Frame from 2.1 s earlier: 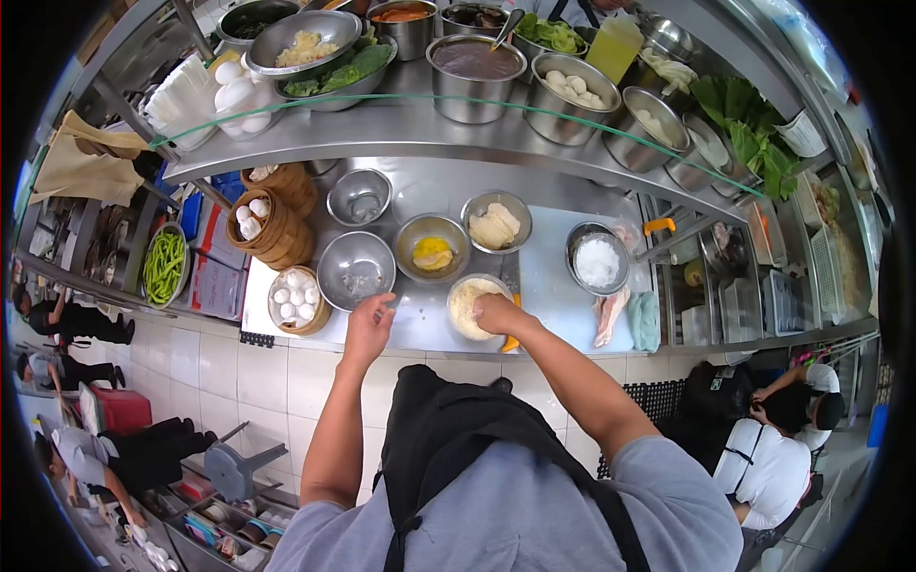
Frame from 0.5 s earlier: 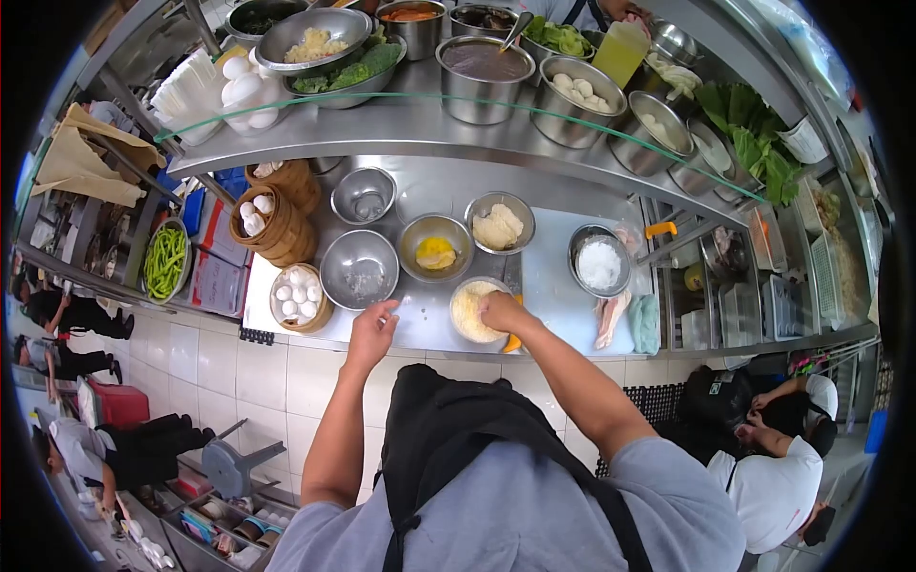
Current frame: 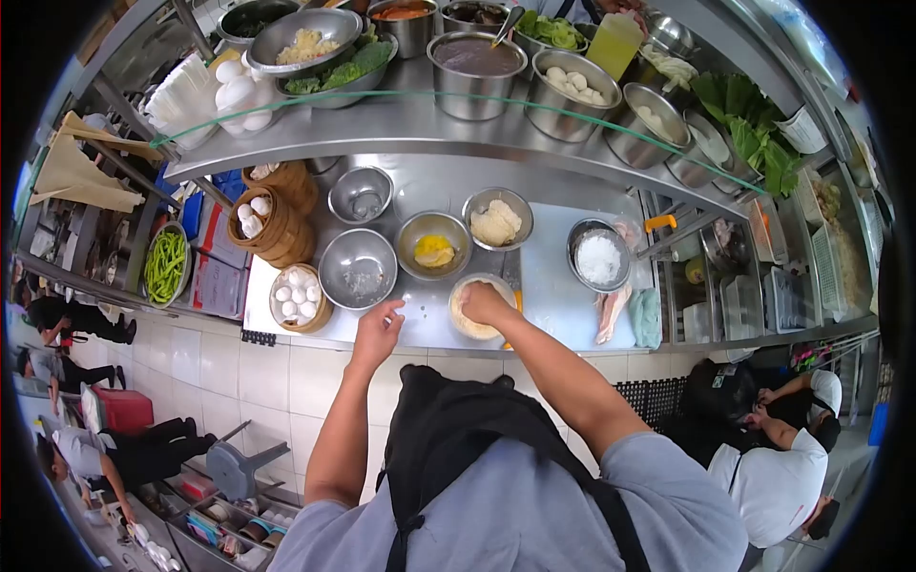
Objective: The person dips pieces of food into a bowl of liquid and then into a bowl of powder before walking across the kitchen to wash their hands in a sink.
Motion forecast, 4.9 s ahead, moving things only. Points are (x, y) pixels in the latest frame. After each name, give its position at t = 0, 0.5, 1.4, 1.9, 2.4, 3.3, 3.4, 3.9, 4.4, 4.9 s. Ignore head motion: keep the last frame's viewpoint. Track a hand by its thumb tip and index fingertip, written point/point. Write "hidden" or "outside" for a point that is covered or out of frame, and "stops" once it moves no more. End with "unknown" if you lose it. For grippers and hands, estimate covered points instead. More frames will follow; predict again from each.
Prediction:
pale food slice: (462, 297) (472, 294) (473, 298) (490, 292) (494, 209) hidden hidden hidden hidden hidden
pale food slice: (438, 256) (438, 256) (438, 256) (446, 251) (440, 241) (432, 224) (442, 226) (474, 301) (475, 295) (469, 299)
left hand: (401, 323)/(401, 308) (396, 320)/(396, 306) (414, 284)/(416, 268) (434, 252)/(431, 250) (432, 241)/(430, 237) (426, 231)/(421, 227) (431, 234)/(427, 231) (462, 290)/(466, 287) (394, 317)/(395, 306) (392, 314)/(393, 305)
right hand: (462, 308)/(464, 303) (477, 310)/(483, 292) (473, 320)/(480, 298) (492, 295)/(497, 293) (493, 222)/(498, 219) (488, 307)/(477, 292) (495, 304)/(486, 291) (488, 305)/(476, 289) (484, 315)/(477, 296) (474, 301)/(477, 299)

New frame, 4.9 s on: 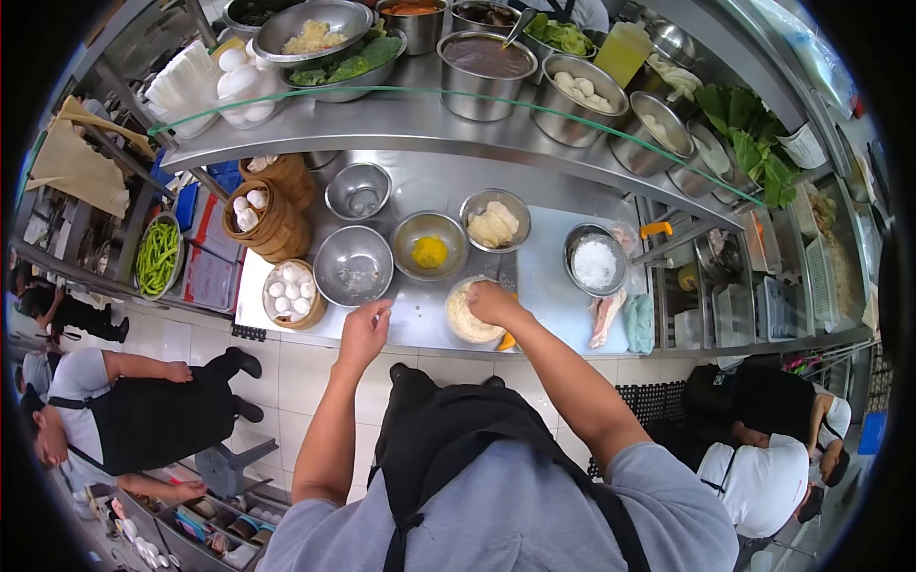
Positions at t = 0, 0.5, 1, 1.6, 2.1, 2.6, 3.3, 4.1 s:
left hand: (388, 314)/(389, 304) (401, 313)/(404, 303) (401, 308)/(404, 299) (402, 313)/(404, 304) (395, 319)/(398, 309) (398, 319)/(402, 310) (398, 325)/(401, 317) (405, 324)/(409, 315)
right hand: (471, 302)/(473, 300) (469, 311)/(467, 309) (479, 320)/(477, 321) (470, 324)/(475, 300) (485, 304)/(487, 298) (458, 309)/(462, 309) (486, 309)/(489, 300) (469, 310)/(470, 311)

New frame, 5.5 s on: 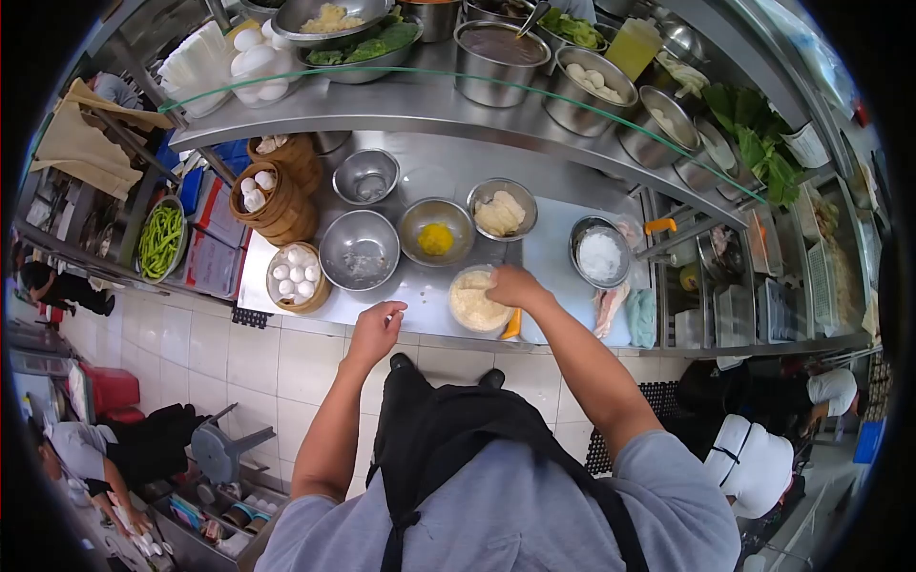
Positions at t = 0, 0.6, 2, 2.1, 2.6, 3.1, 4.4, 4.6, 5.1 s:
steel bowl of breaded pieces: (501, 209) (501, 209) (501, 209) (501, 209) (501, 209) (501, 209) (502, 199) (503, 184) hidden
pale food slice: (484, 289) (464, 291) (463, 289) (469, 287) (475, 292) (481, 295) hidden hidden hidden
left hand: (400, 315)/(404, 307) (405, 310)/(409, 301) (405, 319)/(409, 312) (405, 317)/(409, 310) (400, 323)/(404, 314) (390, 325)/(394, 317) (344, 342)/(346, 335) (357, 355)/(358, 347) (359, 282)/(371, 294)
right hand: (497, 291)/(496, 286) (465, 299)/(466, 299) (469, 292)/(471, 287) (475, 291)/(477, 285) (481, 305)/(486, 291) (486, 301)/(491, 301) (508, 224)/(505, 228) (514, 211)/(509, 219) (542, 284)/(539, 293)

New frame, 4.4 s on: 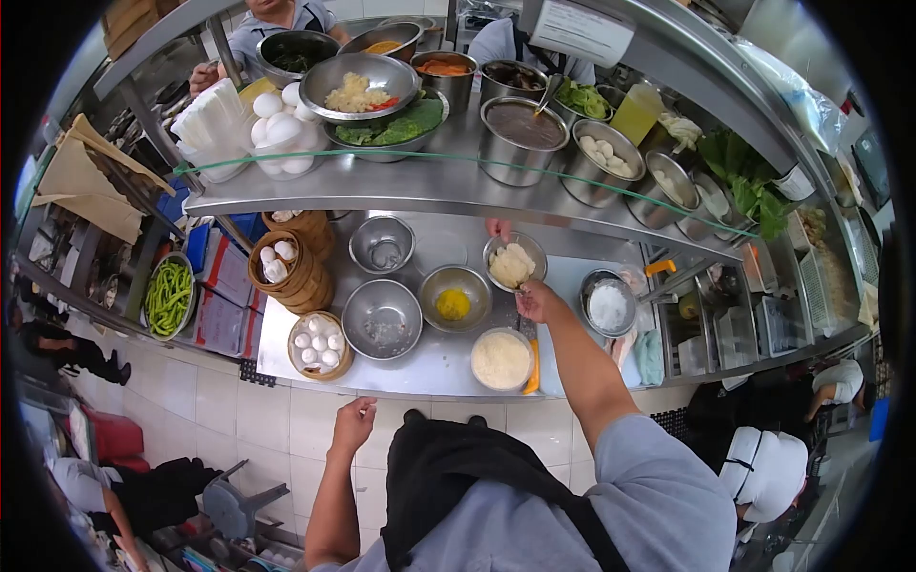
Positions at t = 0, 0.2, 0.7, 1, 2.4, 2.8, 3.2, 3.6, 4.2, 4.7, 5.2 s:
large empty steel bowl with flour residue: (382, 319) (382, 319) (384, 320) (392, 336) (176, 369) (151, 298) (174, 237) (217, 166) (271, 94) (314, 48) (319, 40)
left hand: (373, 408)/(374, 401) (388, 421)/(387, 413) (383, 350)/(395, 360) (388, 371)/(395, 374) (180, 401)/(188, 411) (150, 330)/(154, 341) (168, 266)/(172, 276) (209, 192)/(211, 201) (260, 115)/(261, 121) (304, 66)/(304, 72) (314, 57)/(315, 63)
right hand: (521, 285)/(519, 288) (526, 273)/(522, 280) (560, 342)/(558, 350) (588, 366)/(587, 375) (200, 300)/(202, 305) (185, 198)/(184, 204) (230, 132)/(223, 141) (310, 75)/(303, 81) (364, 48)/(357, 53) (369, 36)/(367, 38) (343, 31)/(344, 32)

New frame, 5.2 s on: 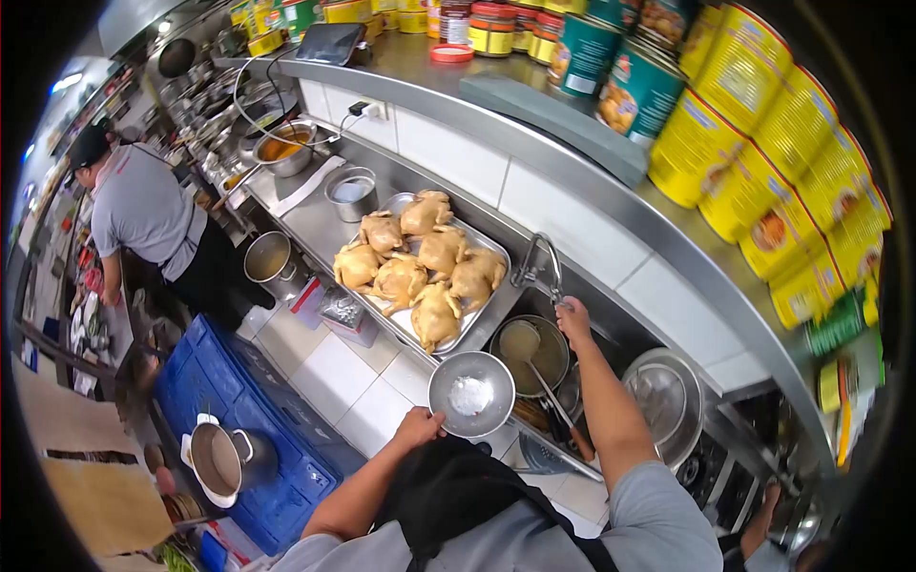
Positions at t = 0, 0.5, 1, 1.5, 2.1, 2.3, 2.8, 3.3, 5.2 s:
large empty steel bowl with flour residue: (471, 393) (490, 363) (499, 356) (510, 353) (522, 341) (514, 323) stops
left hand: (441, 415)/(439, 429) (464, 388)/(458, 403) (470, 380)/(463, 396) (487, 370)/(475, 385) (517, 361)/(509, 374) (542, 340)/(533, 352) (543, 309)/(549, 305) (557, 335)/(559, 334) (542, 337)/(539, 337)
right hand: (556, 305)/(555, 304) (546, 274)/(550, 273) (543, 289)/(541, 279) (539, 312)/(542, 319) (536, 299)/(540, 310) (539, 306)/(545, 317) (552, 300)/(542, 307) (566, 316)/(551, 324) (545, 322)/(530, 325)

